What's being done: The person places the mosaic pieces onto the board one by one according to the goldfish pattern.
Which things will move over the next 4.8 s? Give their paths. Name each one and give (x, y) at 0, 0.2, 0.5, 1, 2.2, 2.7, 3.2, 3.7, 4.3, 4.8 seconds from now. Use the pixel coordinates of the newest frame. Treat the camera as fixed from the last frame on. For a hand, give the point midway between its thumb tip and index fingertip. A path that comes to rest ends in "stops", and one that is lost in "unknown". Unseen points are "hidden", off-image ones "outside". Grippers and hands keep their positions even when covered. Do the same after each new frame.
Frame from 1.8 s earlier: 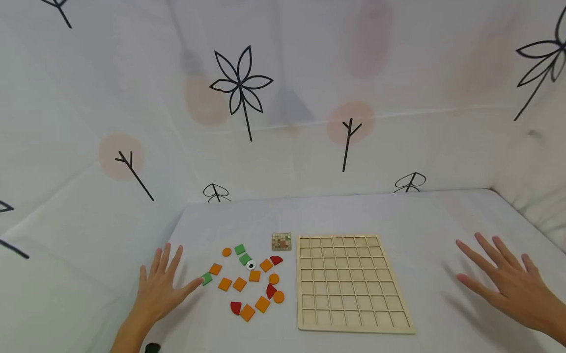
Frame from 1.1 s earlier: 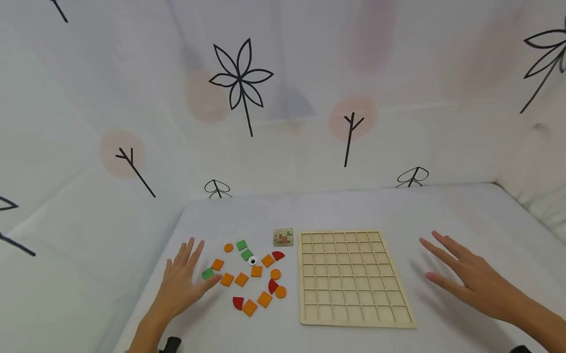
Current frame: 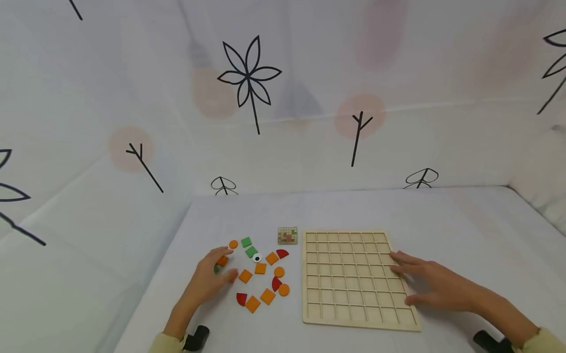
orange round tile: (233, 244) (233, 244) (233, 244) (234, 243) (268, 245) (303, 258) (312, 258) stops
left hand: (242, 262) (240, 254) (241, 248) (243, 246) (277, 248) (313, 261) (323, 262) (316, 258) (260, 256) (251, 270)

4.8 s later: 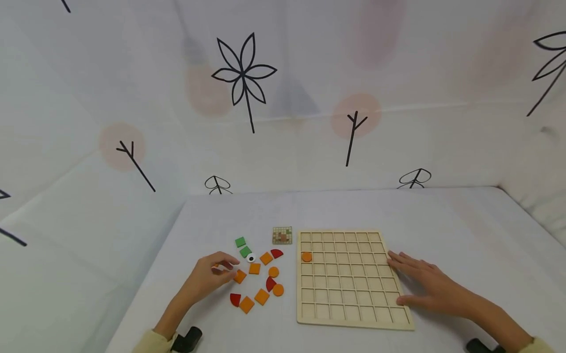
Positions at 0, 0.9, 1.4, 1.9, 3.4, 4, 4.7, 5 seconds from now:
orange round tile: (273, 272) (273, 272) (277, 272) (281, 270) (308, 281) stops
orange round tile: (278, 289) (278, 289) (278, 289) (278, 289) (278, 289) (278, 289) (284, 288) (296, 285)
left hand: (245, 270) (282, 271) (288, 275) (293, 274) (317, 285) (293, 290) (297, 291) (310, 290)

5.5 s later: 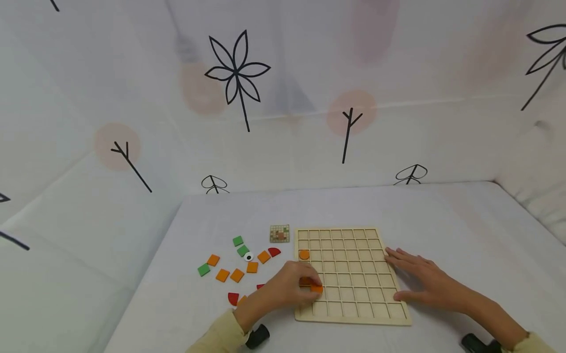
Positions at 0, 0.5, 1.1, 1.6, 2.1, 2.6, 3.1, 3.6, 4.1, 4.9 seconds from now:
red quarter-circle tile: (260, 286) (260, 286) (260, 286) (260, 286) (262, 288) (269, 284) (276, 284) (279, 284) (288, 276) (311, 256)
left hand: (329, 293) (333, 299) (303, 284) (273, 280) (278, 291) (279, 288) (288, 288) (293, 289) (302, 279) (324, 260)

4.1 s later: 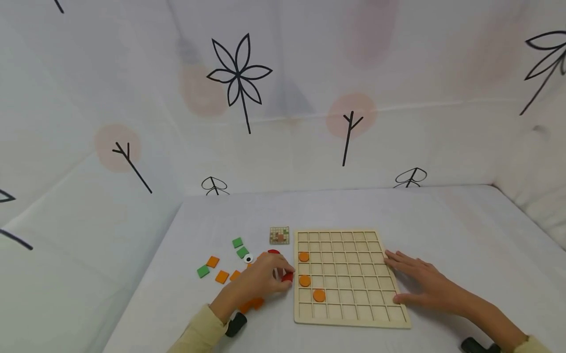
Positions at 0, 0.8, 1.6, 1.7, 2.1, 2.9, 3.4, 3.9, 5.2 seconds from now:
red quarter-circle tile: (287, 277) (311, 258) (327, 256) stops
left hand: (302, 280) (324, 262) (340, 259) (340, 260) (342, 261) (342, 263) (338, 262) (302, 262) (259, 303)

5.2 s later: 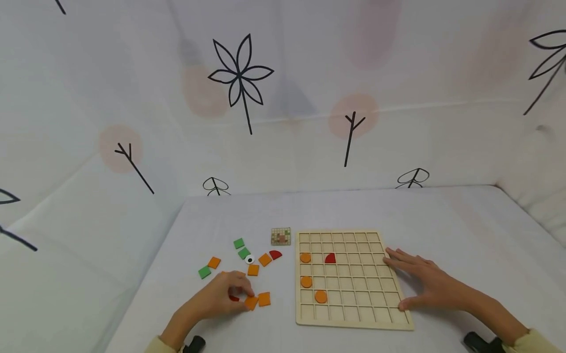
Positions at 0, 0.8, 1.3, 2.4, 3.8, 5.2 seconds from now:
orange square tile: (251, 302) (262, 280) (291, 267) (332, 270) stops
left hand: (260, 304) (272, 284) (301, 271) (342, 275) (306, 276) (265, 261)

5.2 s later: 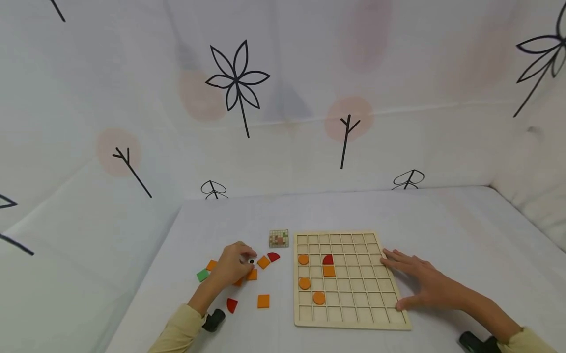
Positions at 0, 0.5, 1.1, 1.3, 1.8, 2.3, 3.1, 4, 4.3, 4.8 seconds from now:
white round eye tile: (250, 261) (253, 261) (270, 259) (281, 263) (303, 270) (321, 279) (329, 282) stops
left hand: (264, 263) (267, 263) (285, 263) (294, 266) (317, 273) (335, 284) (343, 289) (341, 286) (334, 279) (304, 280)

